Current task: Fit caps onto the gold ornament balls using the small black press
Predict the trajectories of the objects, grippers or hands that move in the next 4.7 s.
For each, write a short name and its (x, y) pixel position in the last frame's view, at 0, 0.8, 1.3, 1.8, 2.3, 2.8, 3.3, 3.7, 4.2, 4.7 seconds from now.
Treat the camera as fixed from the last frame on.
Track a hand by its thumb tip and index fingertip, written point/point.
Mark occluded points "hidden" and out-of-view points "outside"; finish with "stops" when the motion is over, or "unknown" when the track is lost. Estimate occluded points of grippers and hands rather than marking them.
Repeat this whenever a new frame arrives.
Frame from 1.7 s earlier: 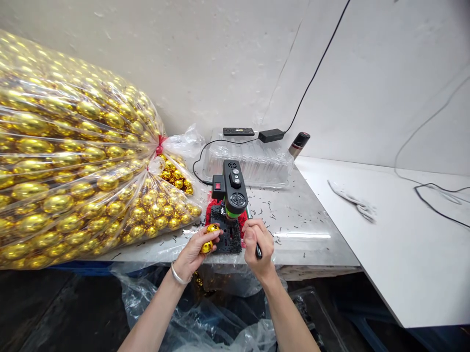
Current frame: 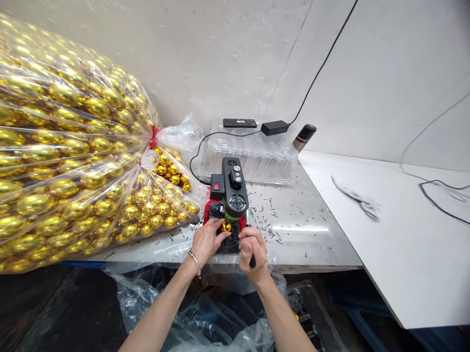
black press lever handle: (252, 260) (268, 249) (263, 256) (262, 256) (260, 257) (256, 260) (246, 258) (270, 245) (263, 252) (261, 255)
gold ornament ball: (226, 227) (224, 240) hidden hidden hidden hidden hidden hidden hidden hidden
gold ornament ball: hidden hidden (218, 270) (216, 227) (223, 228) (227, 227) (226, 227) (222, 233) hidden hidden
left hand: (229, 232)/(228, 224) (229, 248)/(227, 240) (215, 261)/(222, 257) (221, 227)/(217, 218) (228, 231)/(227, 222) (231, 231)/(227, 221) (230, 231)/(227, 220) (230, 240)/(225, 226) (187, 187)/(192, 182) (193, 184)/(189, 180)
right hand: (247, 243)/(239, 249) (256, 228)/(251, 245) (254, 233)/(247, 248) (253, 234)/(246, 246) (251, 235)/(245, 247) (248, 241)/(241, 249) (245, 245)/(237, 250) (258, 225)/(252, 243) (253, 231)/(248, 247) (253, 234)/(246, 248)

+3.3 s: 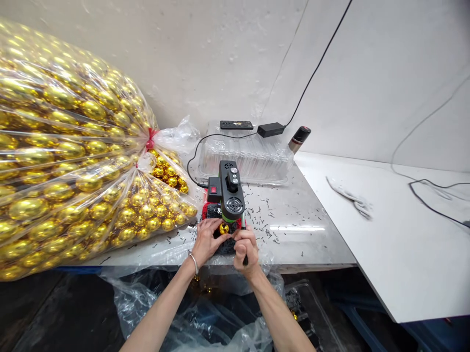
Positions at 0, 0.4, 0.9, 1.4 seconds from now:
black press lever handle: (245, 259) (267, 246) (260, 253) (259, 256)
left hand: (228, 233)/(225, 222) (228, 242)/(223, 228) (185, 189)/(189, 184) (190, 187)/(186, 182)
right hand: (243, 246)/(235, 251) (255, 227)/(250, 244) (251, 232)/(246, 249) (251, 235)/(244, 250)

